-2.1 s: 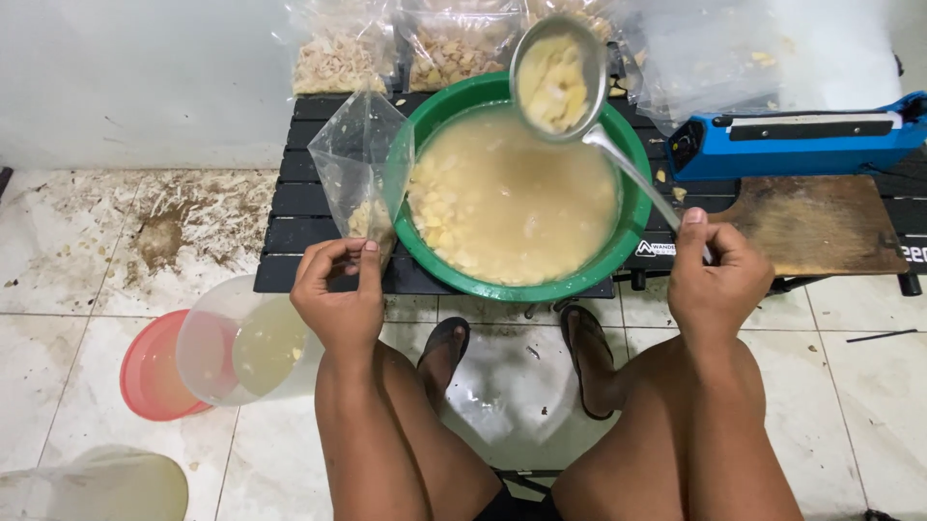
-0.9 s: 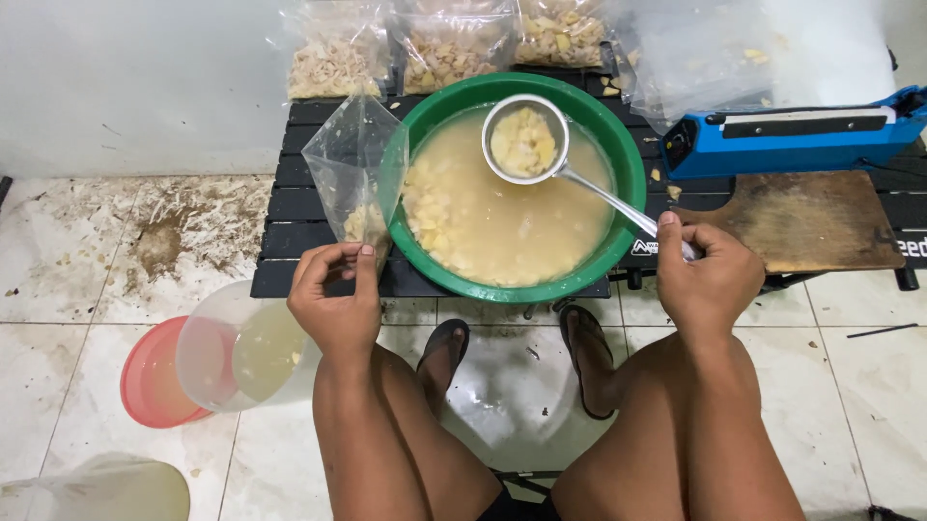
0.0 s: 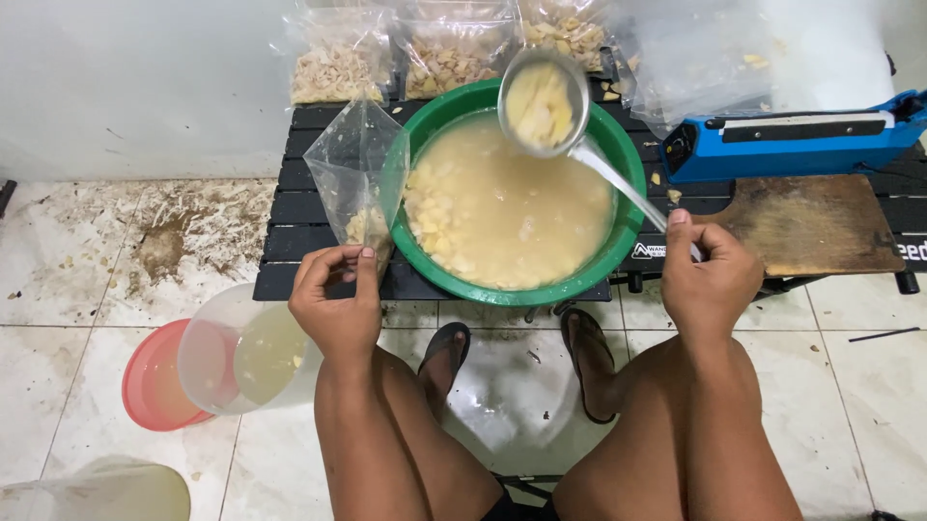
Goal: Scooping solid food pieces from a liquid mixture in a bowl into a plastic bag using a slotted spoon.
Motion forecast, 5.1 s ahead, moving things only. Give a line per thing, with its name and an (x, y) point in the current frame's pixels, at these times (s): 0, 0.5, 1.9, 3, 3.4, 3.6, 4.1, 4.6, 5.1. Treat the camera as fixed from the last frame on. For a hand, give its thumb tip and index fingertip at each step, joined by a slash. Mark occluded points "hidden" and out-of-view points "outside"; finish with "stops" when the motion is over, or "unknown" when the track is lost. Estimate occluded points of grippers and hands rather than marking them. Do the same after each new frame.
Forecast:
metal strainer spoon: (581, 151) (572, 159) (374, 52) (336, 162) (363, 181) (345, 154) (361, 101) (531, 35) (567, 121)
open clear plastic bag: (359, 178) (350, 180) (338, 200) (329, 196) (332, 193) (331, 192) (339, 196) (313, 193) (364, 180)
left hand: (366, 253)/(360, 251) (356, 247)/(351, 249) (345, 258)/(341, 253) (302, 260)/(294, 260) (309, 258)/(304, 259) (308, 257)/(302, 258) (311, 258)/(300, 256) (340, 250)/(331, 250) (409, 252)/(401, 249)
right hand: (682, 212)/(676, 241) (674, 216)/(669, 245) (512, 14)/(529, 10) (393, 96)/(432, 81) (416, 112)/(455, 111) (424, 90)/(461, 98) (512, 52)/(537, 52) (672, 77)/(697, 88) (676, 168)/(695, 166)

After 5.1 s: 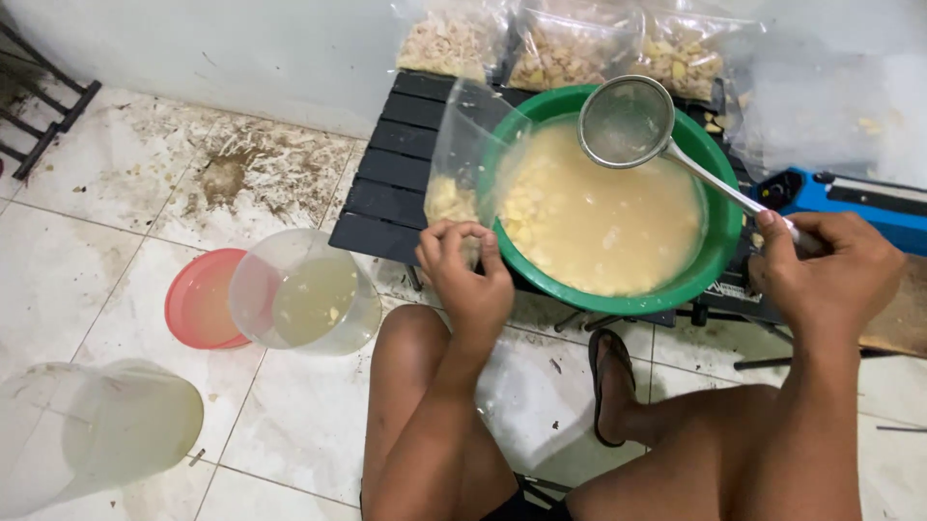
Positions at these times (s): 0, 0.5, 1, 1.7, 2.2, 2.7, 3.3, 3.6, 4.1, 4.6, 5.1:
metal strainer spoon: (671, 149) (614, 157) (593, 177) (603, 204) (600, 221) (602, 236) (606, 229) (594, 232) (593, 238) stops
right hand: (775, 221)/(796, 224) (716, 215)/(736, 215) (699, 222)/(713, 224) (708, 225)/(728, 230) (708, 235)/(723, 242) (714, 256)/(734, 256) (715, 242)/(734, 246) (699, 251)/(716, 261) (698, 262)/(720, 267) (708, 263)/(730, 271) (705, 263)/(726, 274)

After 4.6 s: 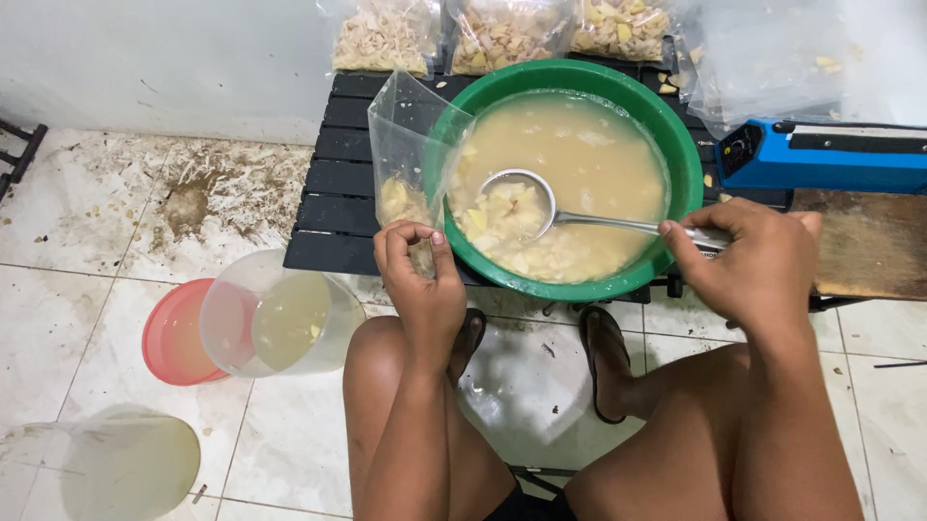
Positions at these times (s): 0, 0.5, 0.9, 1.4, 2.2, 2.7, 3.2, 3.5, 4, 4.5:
metal strainer spoon: (559, 217) (557, 223) (552, 223) (559, 224) (574, 205) (583, 197) (584, 185) (593, 180) (594, 172) (601, 172)
right hand: (669, 229)/(693, 234) (667, 230)/(690, 238) (658, 234)/(683, 236) (670, 235)/(692, 237) (691, 216)/(710, 217) (697, 210)/(717, 212) (687, 205)/(709, 207) (709, 199)/(721, 200) (700, 194)/(719, 197) (696, 204)/(722, 191)

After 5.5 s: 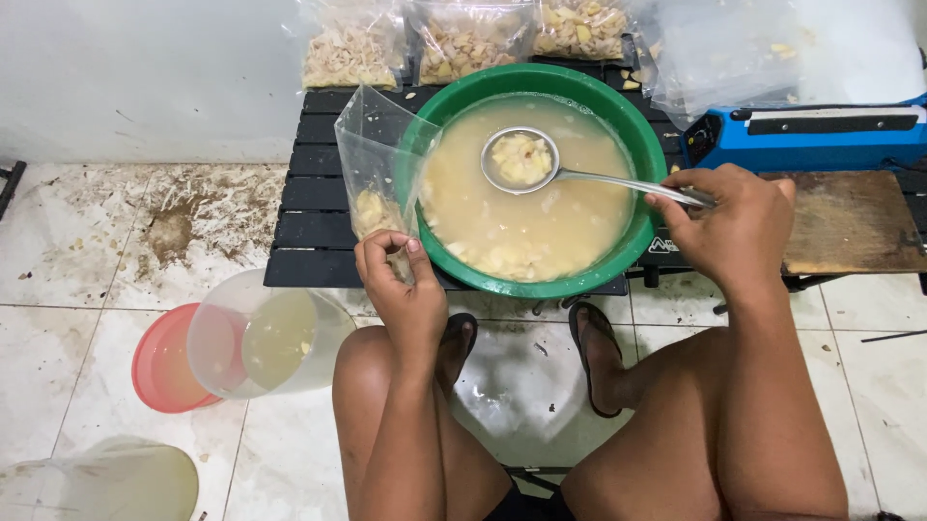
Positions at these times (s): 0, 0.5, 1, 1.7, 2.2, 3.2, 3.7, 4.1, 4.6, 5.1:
metal strainer spoon: (563, 174) (581, 140) (580, 119) (578, 175) (579, 156) (609, 82) (609, 85) (605, 100) (607, 100) (616, 88)
right hand: (653, 198)/(673, 181) (681, 168)/(696, 159) (690, 156)/(708, 150) (664, 195)/(684, 184) (681, 184)/(695, 168) (708, 148)/(734, 139) (711, 145)/(735, 137) (711, 152)/(720, 143) (712, 143)/(722, 143) (720, 138)/(732, 141)

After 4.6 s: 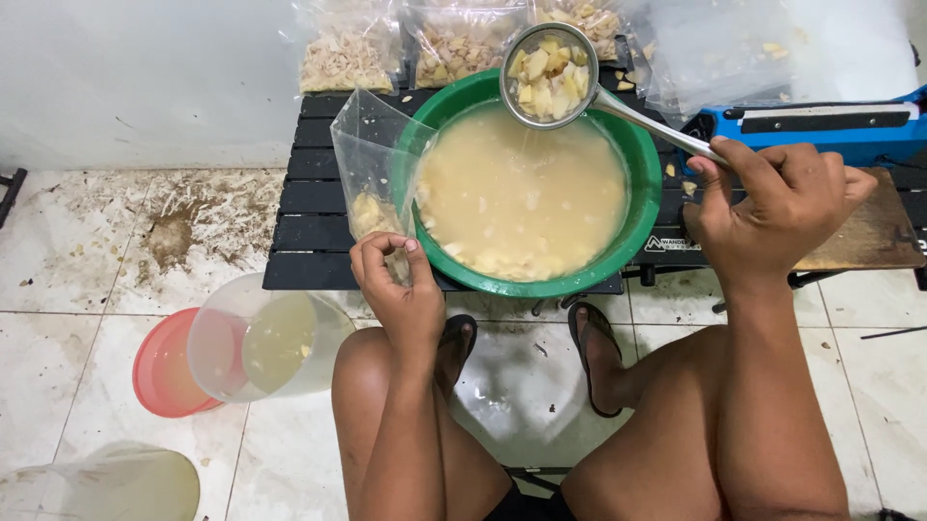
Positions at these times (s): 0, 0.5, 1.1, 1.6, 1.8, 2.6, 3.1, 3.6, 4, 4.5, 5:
metal strainer spoon: (601, 100) (610, 88) (607, 91) (606, 91) (610, 84) (584, 100) (565, 131) (567, 118) (578, 118) (584, 95) (560, 134)
right hand: (705, 141)/(716, 141) (713, 137)/(725, 139) (711, 137)/(726, 138) (711, 137)/(723, 139) (711, 139)/(731, 136) (692, 159)/(712, 143) (670, 172)/(688, 158) (678, 163)/(689, 149) (689, 158)/(703, 157) (694, 156)/(717, 148) (682, 162)/(698, 154)

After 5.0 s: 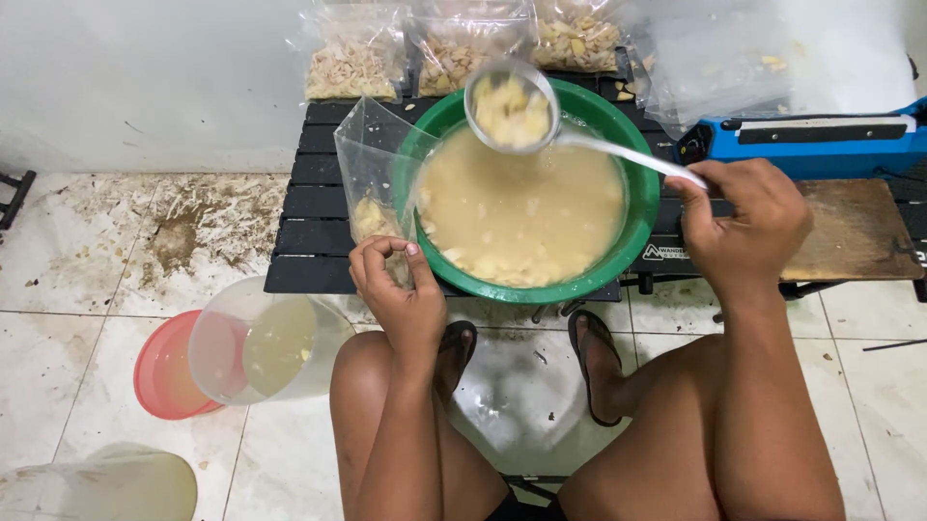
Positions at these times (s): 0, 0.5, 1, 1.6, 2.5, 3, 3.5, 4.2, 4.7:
metal strainer spoon: (561, 137) (565, 144) (569, 145) (588, 110) (589, 98) (581, 118) (575, 142) (586, 103) (574, 115)
right hand: (681, 166)/(698, 158) (680, 177)/(696, 172) (682, 170)/(694, 170) (694, 162)/(712, 168) (694, 160)/(720, 159) (689, 166)/(712, 165) (695, 170)/(707, 168) (694, 163)/(715, 162) (683, 161)/(694, 176)

